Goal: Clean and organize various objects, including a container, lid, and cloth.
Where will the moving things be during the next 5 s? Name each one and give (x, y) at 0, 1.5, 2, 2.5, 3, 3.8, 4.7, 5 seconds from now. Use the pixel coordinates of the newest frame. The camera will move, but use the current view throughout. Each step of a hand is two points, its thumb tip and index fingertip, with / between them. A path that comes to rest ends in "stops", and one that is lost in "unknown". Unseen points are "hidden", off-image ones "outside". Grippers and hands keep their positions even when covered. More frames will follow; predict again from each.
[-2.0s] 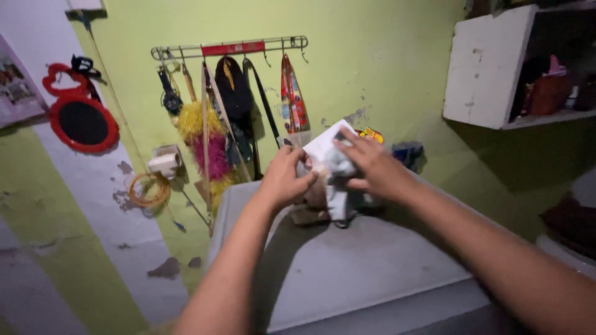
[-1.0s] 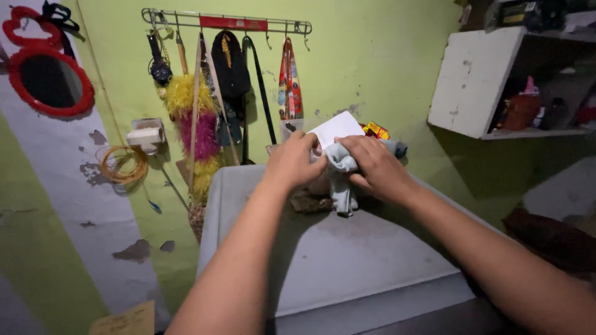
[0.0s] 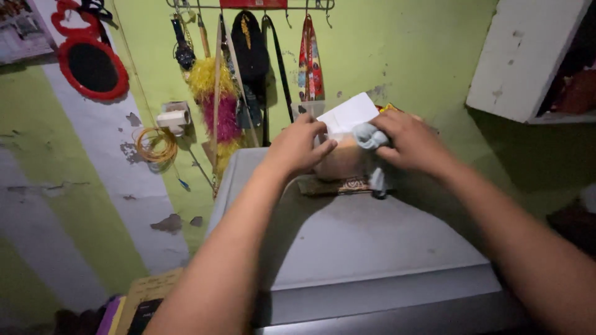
clear plastic container with tea box and packets: (346, 154) (355, 137) (345, 142) (368, 136) (371, 136) (375, 138) (405, 120) (406, 128)
light blue cloth: (372, 144) (374, 129) (363, 139) (403, 112) (427, 101) (405, 115) (445, 101) (442, 106)
translucent square plastic lid: hidden hidden hidden hidden hidden hidden (338, 172) (323, 168)
brown patterned paper bags: (337, 186) (337, 186) (337, 186) (337, 186) (337, 186) (337, 186) (322, 151) (314, 144)
left hand: (334, 144)/(323, 138) (330, 100)/(323, 106) (337, 102)/(328, 108) (336, 99)/(328, 105) (336, 97)/(328, 109) (344, 100)/(335, 104) (309, 145)/(288, 147) (299, 156)/(280, 161)
right hand: (380, 150)/(370, 124) (373, 131)/(385, 84) (360, 149)/(359, 97) (418, 96)/(443, 68) (446, 87)/(415, 96) (412, 103)/(433, 75) (455, 82)/(455, 93) (450, 83)/(461, 90)

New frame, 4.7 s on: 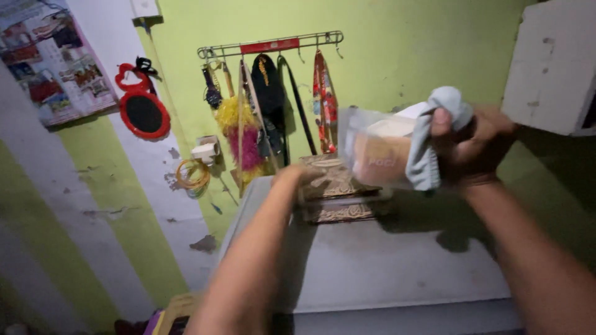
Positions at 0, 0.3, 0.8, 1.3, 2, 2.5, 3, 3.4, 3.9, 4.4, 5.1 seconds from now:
clear plastic container with tea box and packets: (396, 151) (397, 158) (400, 149) (392, 159) (394, 157) (400, 159) (401, 159) (406, 156) (414, 153) (415, 155) (426, 155)
light blue cloth: (432, 132) (428, 137) (437, 128) (418, 139) (421, 136) (428, 137) (429, 137) (434, 134) (442, 132) (444, 133) (457, 131)
translucent square plastic lid: (345, 199) (340, 194) (313, 216) (303, 248) (315, 249) stops
brown patterned paper bags: (333, 179) (332, 172) (304, 186) (305, 223) (305, 221) (304, 224) (288, 205) (286, 145) (321, 199) (327, 187) (334, 181)
left hand: (325, 173)/(308, 175) (321, 183)/(304, 188) (273, 186)/(274, 179) (279, 215)/(258, 222) (298, 223)/(264, 204) (292, 224)/(266, 208) (269, 183)/(262, 159) (301, 128)/(294, 125) (320, 183)/(304, 180) (311, 171)/(303, 179) (332, 186)/(321, 192)
right hand: (434, 116)/(445, 123) (429, 117)/(449, 121) (442, 108)/(459, 126) (422, 121)/(439, 128) (426, 118)/(441, 124) (429, 115)/(446, 125) (433, 117)/(449, 126) (439, 115)/(457, 128) (447, 110)/(463, 122) (449, 110)/(465, 122) (463, 107)/(479, 121)

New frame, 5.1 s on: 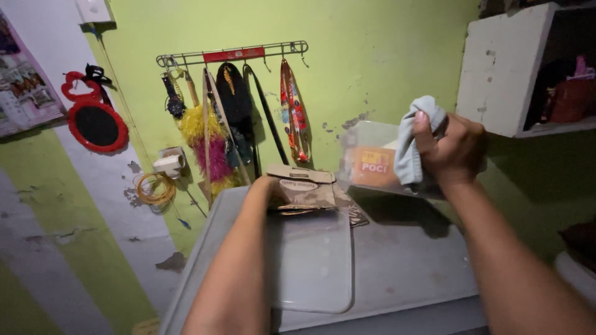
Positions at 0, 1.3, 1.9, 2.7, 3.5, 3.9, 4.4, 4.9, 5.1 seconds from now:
brown patterned paper bags: (304, 191) (271, 154) (279, 179) (281, 164) (317, 198) (313, 194) (319, 192) (315, 189) (313, 190)
left hand: (303, 195)/(293, 202) (248, 151)/(254, 153) (254, 164)/(258, 161) (296, 133)/(297, 131) (315, 184)/(309, 174) (289, 207)/(290, 202) (317, 219)/(308, 193) (306, 216)/(300, 200) (301, 213)/(295, 193)
right hand: (417, 114)/(432, 127) (421, 112)/(435, 127) (419, 114)/(435, 128) (429, 114)/(442, 127) (430, 115)/(443, 127) (420, 120)/(435, 131) (419, 117)/(435, 130) stops

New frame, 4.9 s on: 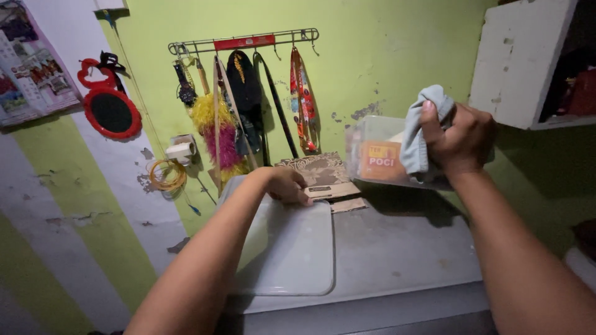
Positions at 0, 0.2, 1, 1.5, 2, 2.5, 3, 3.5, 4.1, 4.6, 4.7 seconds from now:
clear plastic container with tea box and packets: (395, 154) (396, 152) (395, 152) (396, 152) (391, 153) (393, 154) (393, 147) (355, 149) (312, 176) (326, 183) (326, 183)
light blue cloth: (421, 127) (424, 127) (424, 127) (423, 125) (418, 128) (419, 129) (420, 124) (372, 121) (322, 166) (410, 226) (410, 226)
translucent square plastic lid: (281, 246) (281, 246) (281, 246) (281, 246) (279, 251) (304, 278) (296, 209) (236, 157) (231, 138) (278, 133) (283, 144)
brown patterned paper bags: (319, 178) (316, 178) (320, 172) (330, 180) (300, 212) stops
left hand: (309, 204)/(303, 188) (304, 201)/(298, 182) (343, 201)/(323, 195) (344, 198)/(335, 191) (283, 225)/(276, 204) (289, 242)/(275, 222) (264, 175)/(267, 181) (210, 162)/(215, 158) (205, 155)/(212, 150) (234, 153)/(252, 151) (241, 156)/(260, 160)
right hand: (426, 105)/(441, 119) (427, 102)/(442, 119) (427, 104)/(441, 113) (428, 104)/(442, 114) (421, 106)/(436, 118) (422, 108)/(437, 120) (424, 103)/(441, 119) (371, 100)/(395, 109) (323, 153)/(340, 158) (384, 192)/(388, 168) (369, 209)/(359, 185)

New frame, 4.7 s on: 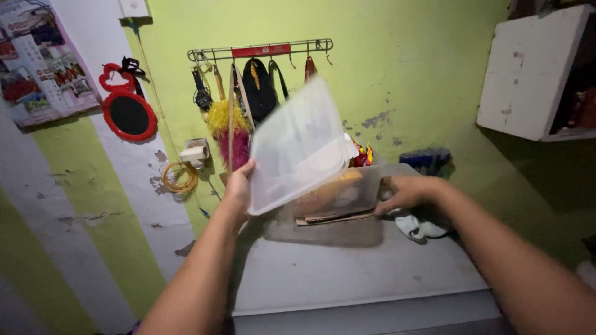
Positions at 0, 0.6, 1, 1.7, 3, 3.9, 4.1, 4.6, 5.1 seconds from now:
clear plastic container with tea box and packets: (335, 190) (341, 190) (338, 187) (339, 188) (346, 193) (349, 191) (350, 190) (351, 189) (348, 194)
translucent square plastic lid: (298, 149) (306, 162) (300, 164) (297, 169) (300, 182) (303, 189) (305, 192) (304, 200) (305, 194)
brown patterned paper bags: (335, 218) (324, 219) (333, 215) (337, 217) (343, 217) (349, 217) (352, 216) (341, 216) (341, 216)
left hand: (252, 160)/(271, 163) (269, 171)/(285, 179) (269, 177)/(288, 185) (272, 178)/(291, 183) (274, 181)/(292, 191) (276, 180)/(294, 189) (278, 178)/(294, 190) (268, 175)/(285, 185) (270, 176)/(286, 187)
right hand: (378, 215)/(368, 191) (359, 217)/(385, 205) (366, 213)/(370, 205) (368, 215)/(374, 199) (371, 219)/(375, 210) (370, 215)/(371, 205) (370, 216)/(374, 208) (378, 208)/(379, 188) (371, 177)/(389, 161)

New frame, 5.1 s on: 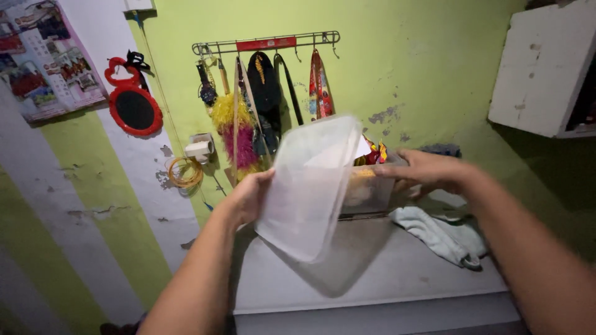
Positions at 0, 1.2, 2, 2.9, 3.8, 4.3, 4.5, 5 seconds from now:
light blue cloth: (441, 234) (341, 146) (376, 133) (439, 166) (417, 169) (417, 176) stops
translucent square plastic lid: (309, 188) (355, 142) (343, 135) (328, 116) (313, 118) (317, 115) stops
left hand: (274, 169)/(290, 180) (322, 145)/(321, 132) (302, 129)/(318, 123) (269, 123)/(281, 120) (259, 130)/(236, 108) (262, 127)/(239, 102) (262, 127)/(240, 102) (269, 122)/(244, 103)
right hand: (378, 171)/(398, 154) (368, 157)/(353, 119) (386, 141)/(381, 99) (412, 119)/(414, 139) (396, 134)/(391, 131) (392, 142)/(391, 134) (391, 145)/(390, 138) (388, 151)/(388, 141)

